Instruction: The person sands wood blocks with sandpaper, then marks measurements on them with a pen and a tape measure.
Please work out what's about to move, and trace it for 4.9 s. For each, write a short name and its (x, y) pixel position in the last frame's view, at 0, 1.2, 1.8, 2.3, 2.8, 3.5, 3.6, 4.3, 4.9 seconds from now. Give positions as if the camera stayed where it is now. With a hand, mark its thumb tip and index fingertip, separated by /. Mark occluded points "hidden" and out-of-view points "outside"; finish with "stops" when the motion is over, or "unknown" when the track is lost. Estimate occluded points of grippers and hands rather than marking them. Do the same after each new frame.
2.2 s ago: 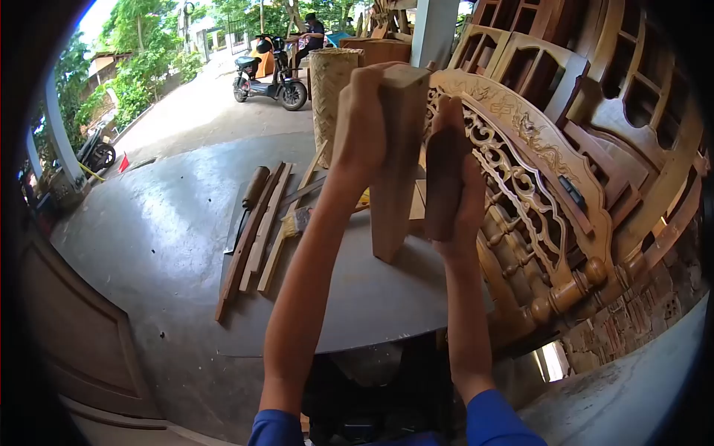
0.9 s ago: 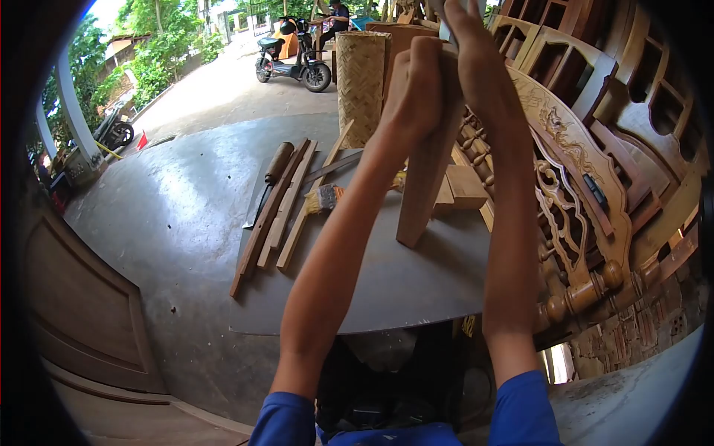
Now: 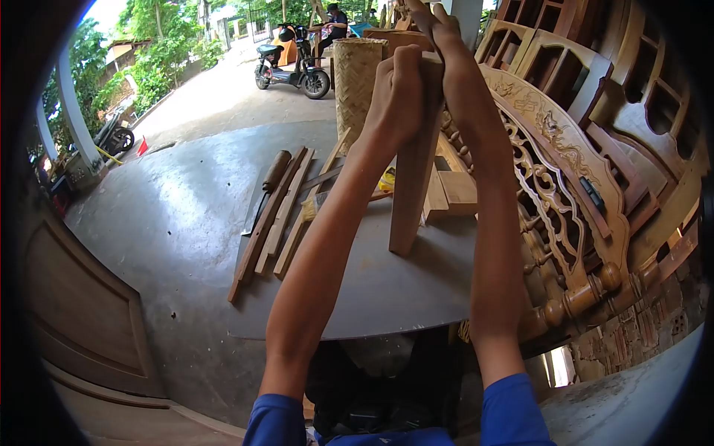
thick wooden block: (415, 162) (358, 266) (392, 273) (391, 259) (410, 239) (404, 242) (402, 242) (446, 234) (440, 235)
folded brown sandpaper: (424, 22) (438, 244) (444, 236) (462, 210) (473, 169) (466, 185) (464, 186) (361, 185) (344, 207)
left hand: (406, 42)/(424, 74) (310, 276)/(298, 245) (318, 247)/(315, 280) (350, 284)/(339, 253) (378, 259)/(356, 240) (339, 256)/(346, 227) (332, 253)/(336, 227) (372, 246)/(367, 202) (346, 223)/(359, 186)
right hand: (443, 18)/outside (432, 269)/(417, 234) (443, 255)/(440, 235) (457, 232)/(465, 193) (462, 185)/(474, 153) (467, 204)/(471, 175) (466, 206)/(470, 176) (393, 171)/(366, 153) (356, 256)/(376, 228)

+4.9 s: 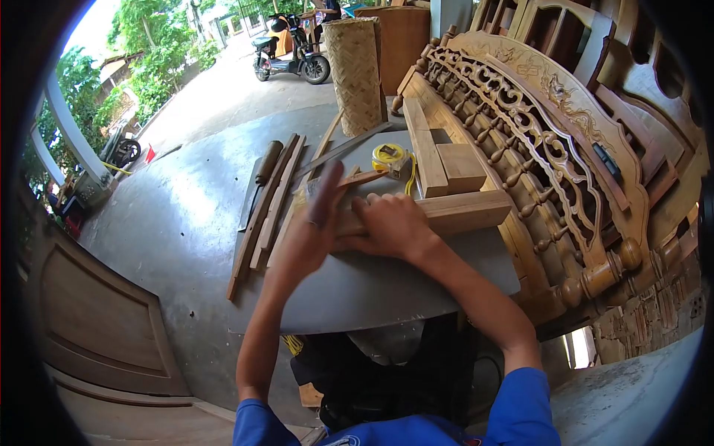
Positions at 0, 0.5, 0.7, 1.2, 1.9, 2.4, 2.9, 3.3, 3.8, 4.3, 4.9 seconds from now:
thick wooden block: (437, 215) (438, 218) (437, 214) (413, 216) (419, 210) (409, 214) (407, 218) (407, 220) (415, 218) (427, 207) (429, 211)
folded brown sandpaper: (325, 194) (341, 186) (344, 225) (353, 216) (381, 208) (351, 207) (357, 199) (353, 228) (350, 231) (398, 224) (376, 230)
left hand: (330, 211)/(339, 170) (354, 198)/(340, 168) (361, 241)/(343, 201) (374, 228)/(354, 187) (411, 229)/(387, 186) (410, 240)/(365, 186) (388, 259)/(371, 172) (348, 278)/(377, 208) (344, 274)/(375, 217) (386, 272)/(434, 209) (378, 275)/(409, 215)
right hand: (346, 244)/(367, 212) (350, 229)/(368, 213) (360, 223)/(371, 211) (423, 228)/(451, 203) (417, 227)/(451, 201) (413, 232)/(449, 202) (415, 233)/(451, 202) (414, 234)/(448, 202) (464, 192)/(486, 177) (507, 173)/(499, 186) (501, 174)/(491, 179)

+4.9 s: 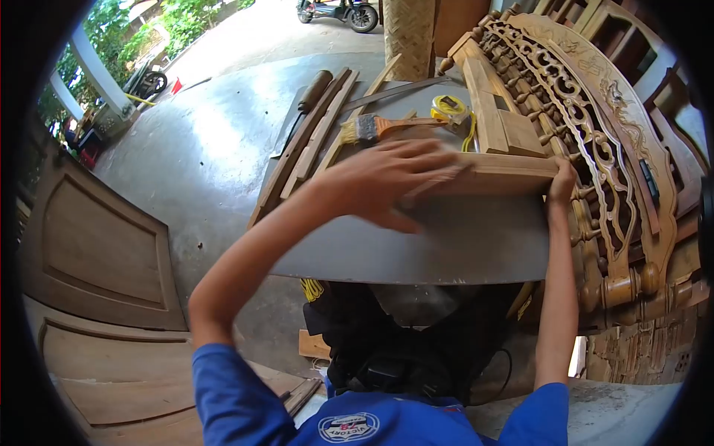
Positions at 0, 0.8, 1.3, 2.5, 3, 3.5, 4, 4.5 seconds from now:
thick wooden block: (474, 175) (470, 170) (499, 169) (457, 169) (450, 171) stops
folded brown sandpaper: (435, 178) (455, 138) (443, 153) (535, 132) (566, 178) (506, 82) (445, 143) (445, 143)
hacksaw blade: (393, 91) (393, 91) (393, 91) (393, 91) (393, 91) (393, 91) (406, 85) (428, 34)
left hand: (426, 229)/(476, 170) (480, 228)/(474, 139) (472, 223)/(483, 154) (426, 190)/(417, 157) (425, 190)/(414, 158) (420, 118)/(400, 116) (371, 103)/(364, 100) (383, 65)/(385, 77)
right hand: (556, 157)/(545, 159) (549, 154)/(539, 159) (568, 141)/(558, 135) (512, 116)/(522, 100) (467, 155)/(467, 115) (472, 29)/(485, 73) (407, 116)/(419, 126) (457, 106)/(460, 97)

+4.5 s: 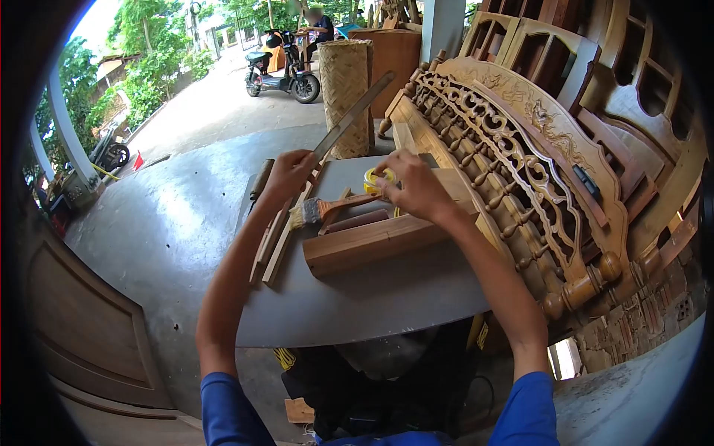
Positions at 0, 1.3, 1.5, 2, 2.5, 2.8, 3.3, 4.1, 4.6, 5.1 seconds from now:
thick wooden block: (388, 239) (405, 223) (403, 235) (384, 181) (382, 183) (379, 185) (379, 179) (387, 183) (386, 231) (390, 230)
hacksaw blade: (351, 116) (373, 166) (371, 181) (355, 144) (341, 137) (377, 209) (341, 136) (514, 201) (441, 169) (478, 144)
left hand: (315, 155)/(319, 165) (371, 248)/(355, 227) (374, 258)/(361, 231) (366, 208)/(342, 190) (364, 209)/(338, 196) (364, 211)/(339, 198) (361, 209)/(339, 192) (377, 217)/(345, 201) (377, 254)/(348, 233) (384, 211)/(364, 200)
right hand: (379, 182)/(382, 172) (387, 227)/(397, 209) (391, 250)/(401, 222) (382, 194)/(381, 157) (377, 217)/(372, 173) (417, 305)/(410, 257) (373, 208)/(368, 164) (499, 298)/(518, 260) (447, 239)/(467, 199) (457, 188)/(471, 197)

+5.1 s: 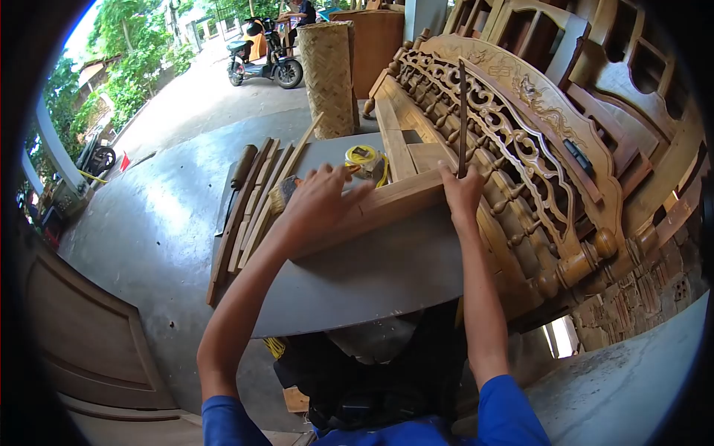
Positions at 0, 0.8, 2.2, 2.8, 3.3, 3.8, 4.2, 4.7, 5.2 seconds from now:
folded brown sandpaper: (323, 217) (323, 217) (323, 217) (363, 190) (371, 170) (373, 138) (359, 125) (268, 88) (165, 181)
hacksaw blade: (463, 117) (479, 122) (467, 127) (454, 116) (449, 120) stops
long wooden block with cut line: (394, 143) (363, 104) (253, 196) stops
yellow tape measure: (364, 161) (364, 161) (364, 161) (364, 161) (364, 161) (371, 165) (358, 146) (286, 79) (180, 177)
paintbrush with orange handle: (292, 190) (292, 190) (292, 190) (292, 190) (292, 190) (326, 191) (312, 188) (275, 137) (183, 227)
left hand: (365, 189)/(344, 179) (378, 88)/(356, 79) (367, 229)/(366, 191) (350, 198)/(347, 188) (357, 191)/(353, 145) (382, 160)/(354, 145) (365, 143)/(344, 137) (278, 58)/(280, 75) (172, 161)/(176, 173)
right hand: (442, 163)/(457, 172) (455, 173)/(471, 178) (456, 170)/(467, 177) (453, 173)/(462, 176) stops

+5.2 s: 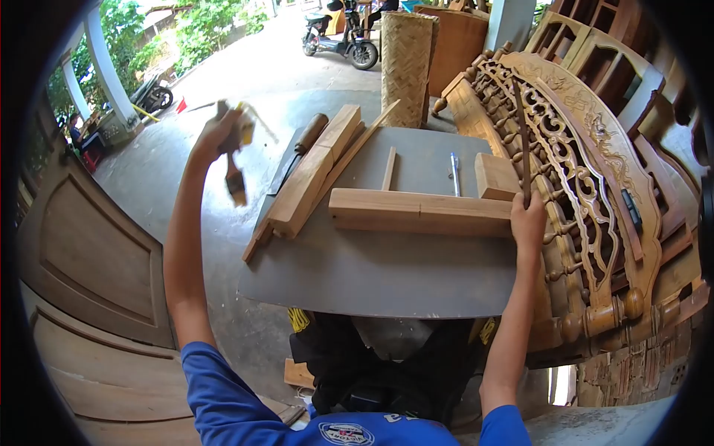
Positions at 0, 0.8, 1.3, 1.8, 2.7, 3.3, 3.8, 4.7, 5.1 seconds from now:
thick wooden block: (422, 212) (421, 218) (422, 218) (451, 189) (460, 158) (447, 161) (460, 169) (446, 159) (452, 157)
hacksaw blade: (524, 139) (517, 135) (521, 136) (521, 100) (537, 90) (501, 111) (538, 129) (447, 107) (437, 103)
paintbrush with orange handle: (234, 178) (264, 287) (288, 345) (288, 345) hidden hidden hidden hidden hidden
left hand: (238, 111)/(239, 123) (292, 323)/(280, 326) (164, 250)/(161, 240) (431, 218)/(431, 174) (456, 172)/(436, 155) (435, 182)/(422, 161) (441, 191)/(429, 167) (430, 184)/(413, 162) (425, 184)/(412, 164)
right hand: (522, 194)/(525, 197) (510, 191)/(522, 194) (511, 192)/(521, 197) (523, 152)/(532, 154) (529, 132)/(533, 135) (508, 132)/(513, 136) (533, 150)/(517, 156) (468, 173)/(477, 148) (444, 179)/(453, 134)

